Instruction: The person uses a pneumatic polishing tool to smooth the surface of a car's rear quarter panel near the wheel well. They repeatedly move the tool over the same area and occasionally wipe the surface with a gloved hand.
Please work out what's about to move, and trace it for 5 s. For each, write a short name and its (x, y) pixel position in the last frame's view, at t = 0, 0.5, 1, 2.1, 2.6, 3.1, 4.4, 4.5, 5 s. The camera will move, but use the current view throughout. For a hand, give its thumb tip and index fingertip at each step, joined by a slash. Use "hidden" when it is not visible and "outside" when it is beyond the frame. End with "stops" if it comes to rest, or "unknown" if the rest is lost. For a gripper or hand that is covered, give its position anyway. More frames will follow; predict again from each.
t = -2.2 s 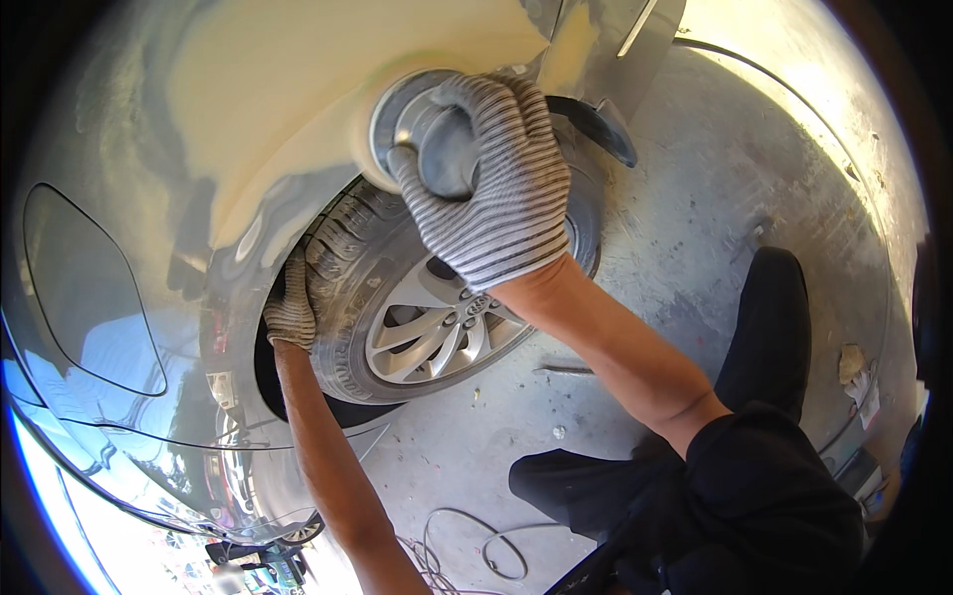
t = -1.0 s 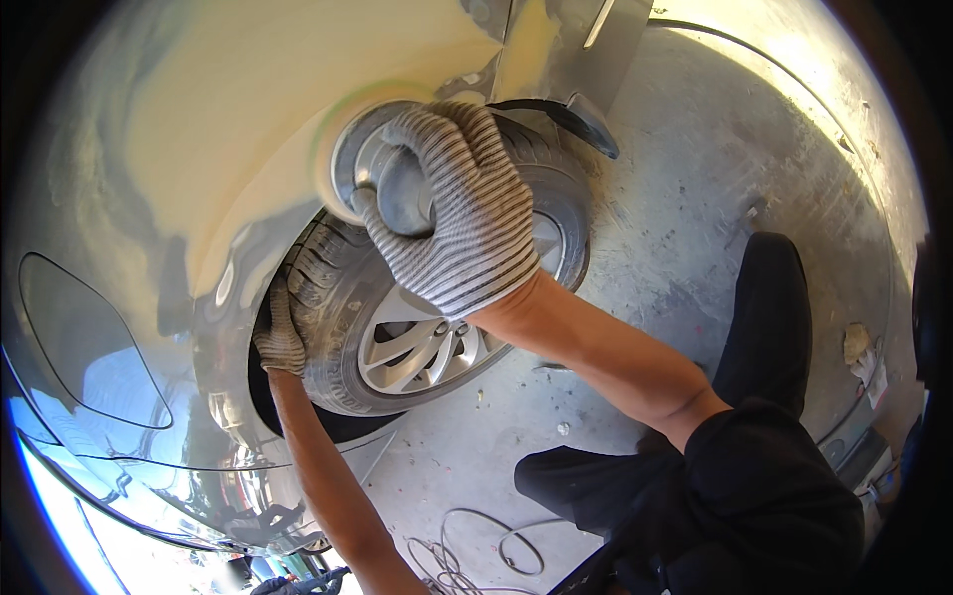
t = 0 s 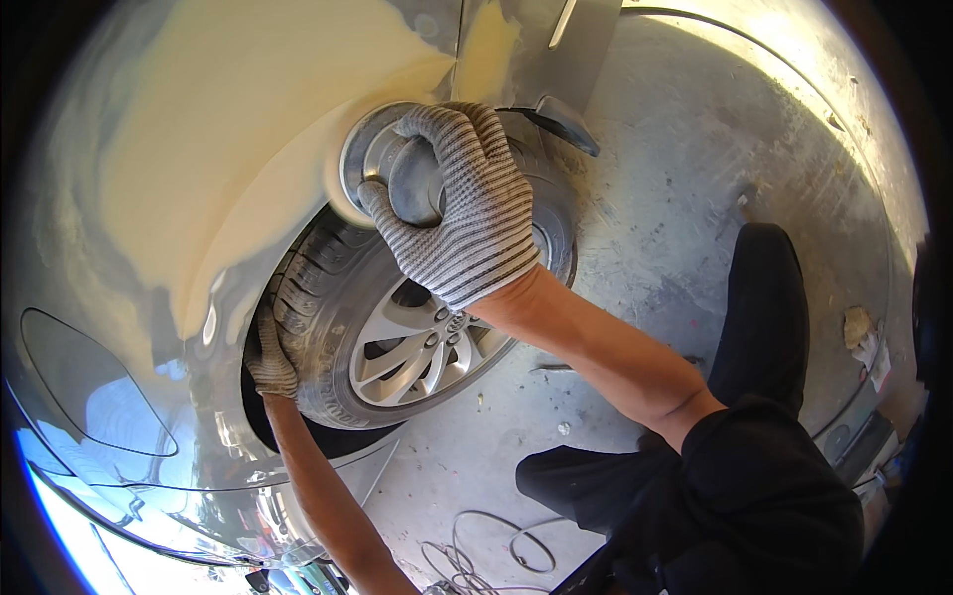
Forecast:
pneumatic orbital sander: (399, 170) (444, 140) (427, 138) (445, 138) (425, 145) (395, 170) (369, 194) (390, 171) (377, 184)
right hand: (384, 179)/(419, 121) (411, 155)/(454, 105) (403, 152)/(448, 97) (417, 155)/(461, 102) (400, 162)/(441, 106) (380, 189)/(410, 127) (358, 223)/(372, 150) (375, 202)/(398, 128) (362, 208)/(385, 140)

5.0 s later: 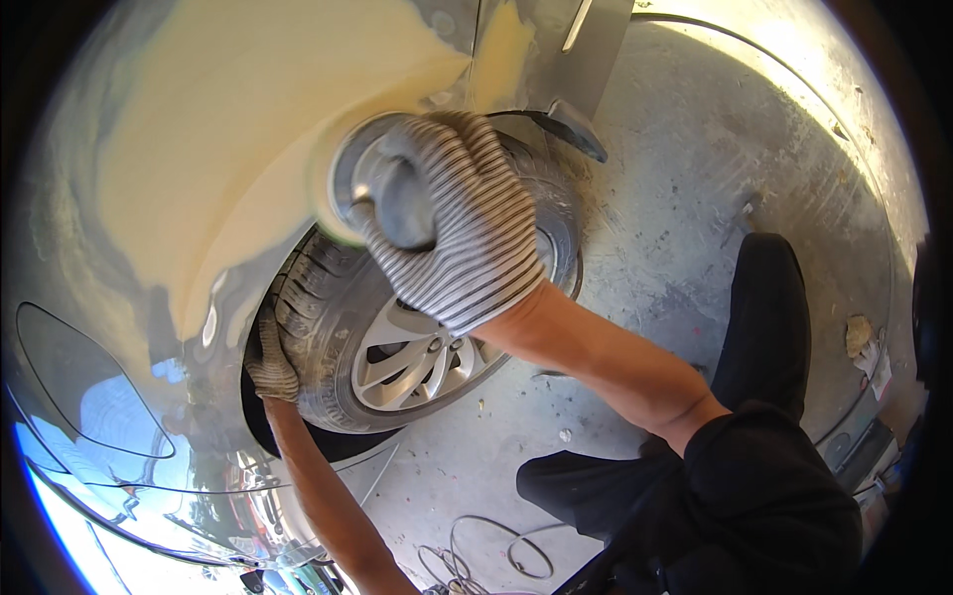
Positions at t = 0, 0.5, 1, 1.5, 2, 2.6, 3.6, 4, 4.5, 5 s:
pneumatic orbital sander: (387, 186) (373, 197) (388, 178) (328, 231) (331, 226) (383, 184) (326, 242) (306, 254) (329, 228) (309, 250)
left hand: (266, 312)/(264, 292) (266, 316)/(266, 303) (272, 313)/(266, 300) (272, 309)/(268, 295) (275, 311)/(267, 295) (270, 311)/(267, 298) (282, 312)/(271, 296) (283, 308)/(276, 296) (279, 305)/(266, 290) (286, 299)/(269, 289)
right hand: (370, 210)/(397, 140) (361, 223)/(378, 154) (367, 204)/(394, 134) (327, 256)/(325, 191) (326, 251)/(329, 183) (363, 208)/(387, 143) (323, 256)/(321, 205) (302, 276)/(292, 228) (326, 246)/(320, 192) (305, 268)/(287, 212)

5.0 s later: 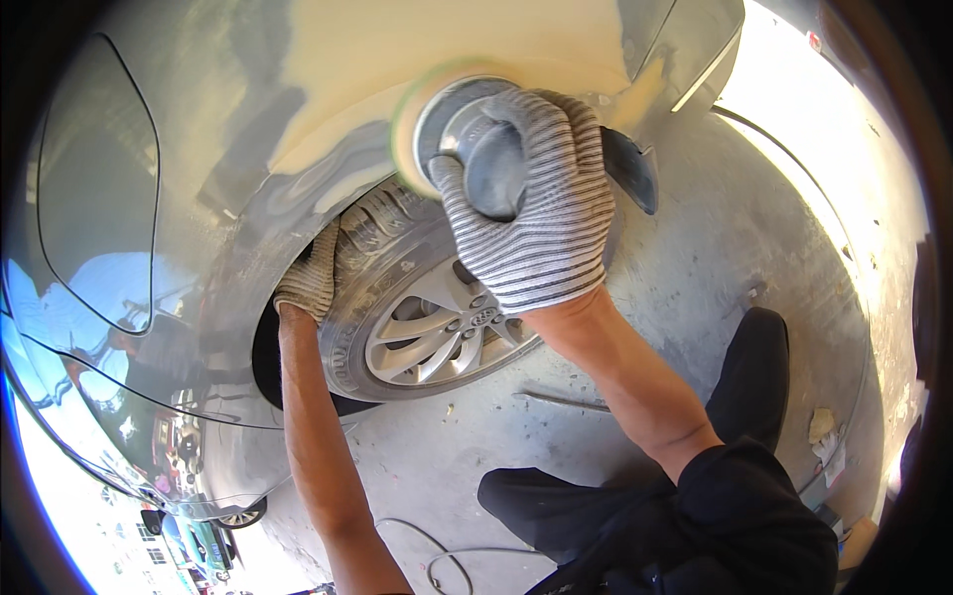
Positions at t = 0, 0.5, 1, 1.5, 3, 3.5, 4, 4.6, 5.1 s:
pneumatic orbital sander: (476, 150) (395, 185) (351, 224) (368, 210) (462, 153) (441, 168) (440, 171) (522, 139) (521, 139)
right hand: (447, 169)/(492, 104) (384, 214)/(402, 143) (352, 241)/(342, 185) (362, 240)/(357, 177) (441, 185)/(479, 108) (420, 204)/(450, 133) (418, 208)/(450, 135) (490, 169)/(546, 103) (486, 167)/(539, 99)

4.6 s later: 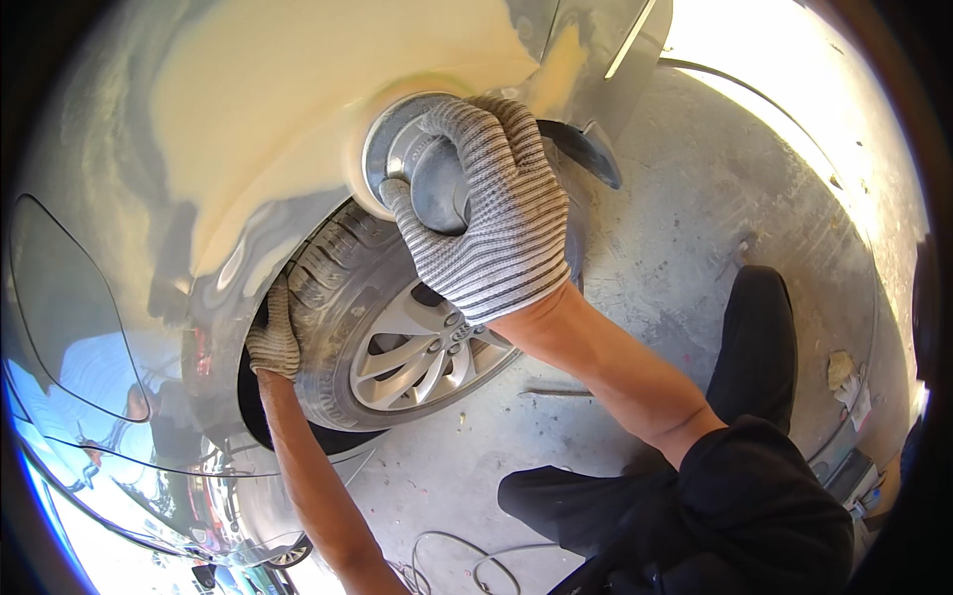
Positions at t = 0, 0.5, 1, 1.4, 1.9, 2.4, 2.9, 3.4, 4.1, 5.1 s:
pneumatic orbital sander: (423, 165) (419, 168) (406, 173) (415, 170) (419, 172) (466, 151) (493, 138) (504, 132) (555, 124) (564, 127)
right hand: (401, 204)/(435, 120) (394, 205)/(422, 120) (396, 196)/(432, 127) (396, 199)/(427, 131) (400, 201)/(438, 128) (436, 178)/(482, 116) (464, 165)/(512, 101) (470, 148)/(521, 99) (527, 133)/(574, 99) (534, 128)/(581, 98)

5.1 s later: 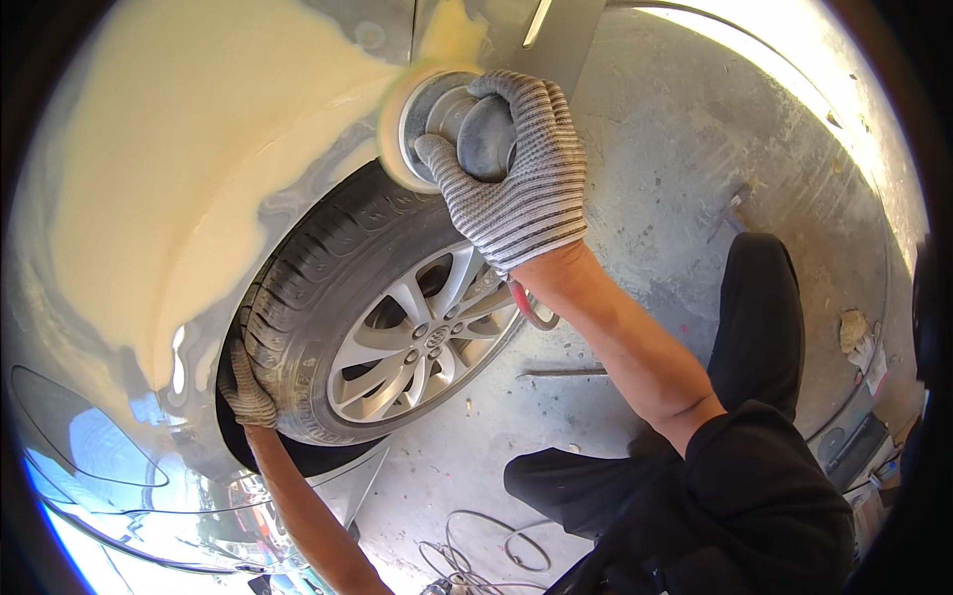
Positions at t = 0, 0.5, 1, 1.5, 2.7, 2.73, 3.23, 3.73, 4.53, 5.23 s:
pneumatic orbital sander: (460, 134) (424, 147) (420, 151) (402, 156) (296, 237) (289, 249) (306, 240) (311, 230) (308, 236) (343, 204)
left hand: (234, 342)/(236, 324) (236, 341)/(237, 323) (238, 341)/(243, 326) (241, 340)/(247, 328) (249, 333)/(244, 320) (248, 334)/(243, 321) (249, 335)/(244, 320) (257, 335)/(250, 318) (253, 332)/(241, 317) (246, 334)/(244, 321)
right hand: (426, 145)/(474, 93) (403, 161)/(446, 104) (393, 173)/(431, 111) (386, 172)/(415, 107) (293, 257)/(282, 196) (295, 262)/(283, 200) (309, 263)/(286, 205) (302, 251)/(285, 199) (298, 263)/(291, 203) (321, 239)/(330, 159)

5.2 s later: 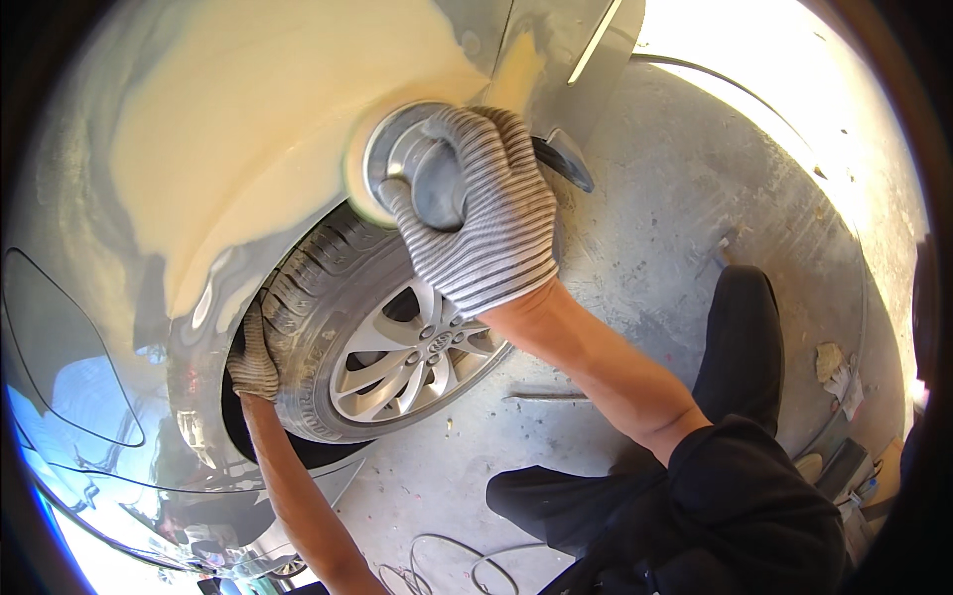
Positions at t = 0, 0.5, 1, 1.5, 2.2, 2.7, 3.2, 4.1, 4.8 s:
pneumatic orbital sander: (421, 173) (423, 166) (377, 187) (474, 146) (488, 148) (485, 156) (572, 156) (635, 220) (628, 262)
left hand: (252, 308)/(250, 297) (246, 310)/(246, 294) (246, 309)/(252, 297) (245, 310)/(250, 298) (243, 314)/(247, 302) (278, 337)/(266, 313) (269, 272)/(266, 255) (261, 276)/(243, 256) (232, 294)/(232, 296)
right hand: (387, 202)/(424, 130) (400, 195)/(436, 124) (370, 214)/(396, 141) (445, 159)/(494, 111) (461, 159)/(510, 118) (486, 156)/(512, 123) (565, 149)/(577, 126) (624, 212)/(628, 197) (613, 265)/(630, 232)

